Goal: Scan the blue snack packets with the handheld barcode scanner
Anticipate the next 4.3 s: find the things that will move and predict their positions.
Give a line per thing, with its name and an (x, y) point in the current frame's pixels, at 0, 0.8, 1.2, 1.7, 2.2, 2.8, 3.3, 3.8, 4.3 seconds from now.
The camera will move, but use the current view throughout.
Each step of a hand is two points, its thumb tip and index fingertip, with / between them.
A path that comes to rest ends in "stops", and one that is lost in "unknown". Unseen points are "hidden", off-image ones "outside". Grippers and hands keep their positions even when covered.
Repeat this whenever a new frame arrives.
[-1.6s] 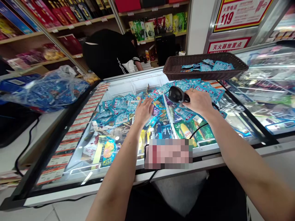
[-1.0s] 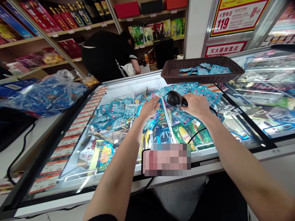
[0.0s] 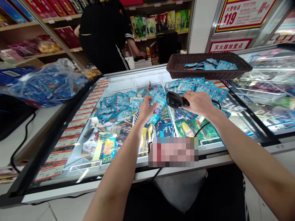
black handheld barcode scanner: (177, 101) (175, 105) (175, 104) (175, 104) (175, 104) (175, 105) (181, 98) (184, 95) (198, 85)
blue snack packet: (159, 100) (158, 96) (160, 97) (159, 97) (160, 97) (160, 97) (145, 102) stops
left hand: (158, 103)/(153, 98) (153, 100)/(151, 97) (154, 100)/(152, 98) (154, 101)/(152, 97) (154, 101)/(153, 98) (154, 101)/(152, 99) (139, 103)/(137, 98) (150, 105)/(153, 103) (176, 109)/(177, 101)
right hand: (183, 104)/(184, 99) (182, 108)/(183, 103) (182, 107)/(183, 103) (182, 107)/(182, 102) (182, 107)/(182, 103) (181, 108)/(182, 103) (188, 103)/(188, 98) (191, 101)/(192, 96) (198, 91)/(205, 88)

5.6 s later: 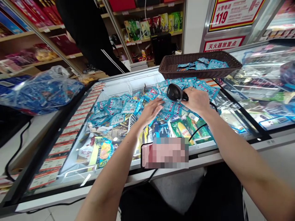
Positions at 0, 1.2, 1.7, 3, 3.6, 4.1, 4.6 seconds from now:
black handheld barcode scanner: (176, 93) (170, 101) (170, 101) (164, 106) (166, 103) (170, 100) (171, 99)
blue snack packet: (165, 103) hidden (141, 101) (145, 103) (140, 102) (133, 105) (130, 104)
right hand: (182, 99)/(184, 95) (178, 105)/(178, 100) (177, 105)/(177, 100) (171, 109)/(170, 104) (174, 107)/(173, 101) (177, 104)/(177, 98) (177, 104)/(178, 98)

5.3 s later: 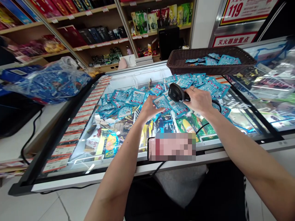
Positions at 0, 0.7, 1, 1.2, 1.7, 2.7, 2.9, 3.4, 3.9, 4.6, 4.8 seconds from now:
black handheld barcode scanner: (178, 93) (178, 94) (177, 94) (177, 95) (176, 96) (173, 99) (172, 99) (171, 101) (173, 99) (172, 91) (168, 88)
blue snack packet: (162, 103) (148, 95) (149, 96) (150, 96) (150, 95) (152, 96) (152, 96) (152, 96) (149, 97) (138, 97) (138, 97)
left hand: (165, 109)/(157, 98) (144, 98)/(143, 89) (145, 98)/(142, 91) (146, 98)/(145, 91) (146, 97)/(146, 91) (148, 98)/(149, 91) (148, 98)/(149, 91) (148, 98)/(148, 91) (146, 98)/(146, 90) (157, 103)/(158, 99) (159, 103)/(158, 99)
right hand: (185, 99)/(186, 93) (185, 98)/(185, 93) (184, 99)/(185, 93) (184, 100)/(184, 93) (183, 100)/(183, 95) (181, 102)/(180, 97) (180, 102)/(179, 98) (179, 104)/(178, 99) (180, 102)/(180, 97) (180, 95)/(178, 86) (176, 94)/(175, 86)

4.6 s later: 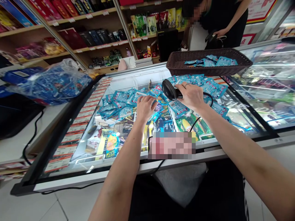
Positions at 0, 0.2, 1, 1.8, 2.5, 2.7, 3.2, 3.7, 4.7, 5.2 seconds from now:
black handheld barcode scanner: (171, 91) (168, 89) (177, 88) (172, 94) (168, 99) (167, 98) (167, 99) (167, 100) (169, 97) (173, 92)
blue snack packet: hidden hidden (168, 101) (155, 100) (153, 97) (152, 97) (152, 97) (152, 98) (151, 96) (141, 96)
left hand: (157, 103)/(158, 99) (159, 103)/(158, 99) (178, 108)/(167, 107) (151, 98)/(148, 92) (153, 100)/(149, 92) (152, 99)/(151, 92) (151, 99)/(151, 92) (152, 99)/(151, 92) (148, 99)/(146, 91) (153, 102)/(156, 101)
right hand: (179, 95)/(177, 86) (176, 94)/(174, 86) (182, 93)/(183, 87) (179, 98)/(178, 93) (175, 102)/(174, 96) (174, 102)/(173, 97) (174, 102)/(174, 97) (174, 102)/(174, 98) (176, 100)/(175, 96) (180, 97)/(179, 92)

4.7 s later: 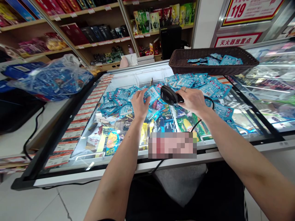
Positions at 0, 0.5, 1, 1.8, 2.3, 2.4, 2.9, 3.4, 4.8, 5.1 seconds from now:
black handheld barcode scanner: (171, 96) (175, 91) (180, 86) (180, 86) (179, 87) (178, 87) (176, 90) (175, 91) (171, 96) (171, 96)
blue snack packet: (153, 95) (143, 94) (143, 95) (143, 95) hidden hidden hidden hidden hidden hidden
blue snack packet: hidden hidden (179, 101) (174, 104) (160, 95) (160, 95) (154, 91) stops
left hand: (150, 97)/(148, 89) (154, 100)/(157, 100) (159, 101)/(160, 94) (169, 106)/(165, 102) (161, 101)/(155, 94) (159, 100)/(154, 94) (153, 97)/(148, 92) stops
right hand: (178, 100)/(177, 95) (182, 96)/(182, 91) (185, 93)/(188, 89) (185, 94)/(187, 88) (184, 94)/(186, 89) (184, 94)/(186, 89) (182, 95)/(183, 90) (181, 96)/(182, 91) (178, 99)/(177, 94) (178, 100)/(177, 94)

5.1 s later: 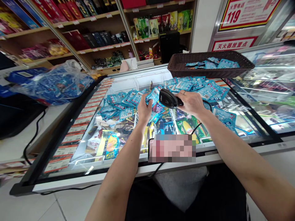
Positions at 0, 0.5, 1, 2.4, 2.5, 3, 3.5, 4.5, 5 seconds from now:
black handheld barcode scanner: (170, 99) (175, 91) (179, 89) (178, 89) (178, 90) (176, 90) (175, 93) (171, 99) (171, 99)
blue snack packet: (153, 96) (150, 96) (143, 99) (140, 99) (140, 99) (140, 99) hidden hidden hidden
blue snack packet: hidden hidden (176, 100) (175, 102) (172, 103) (165, 100) (157, 95) (154, 96) (154, 96)
left hand: (152, 101)/(149, 95) (149, 100)/(145, 94) (147, 103)/(148, 97) (172, 108)/(173, 105) (169, 105)/(168, 106) (165, 107)/(160, 96) (155, 100)/(152, 94) stops
right hand: (177, 103)/(176, 97) (182, 97)/(182, 92) (184, 94)/(186, 91) (183, 96)/(185, 91) (184, 96)/(186, 91) (182, 97)/(183, 92) (181, 98)/(181, 93) (178, 102)/(177, 97) (178, 102)/(177, 97)

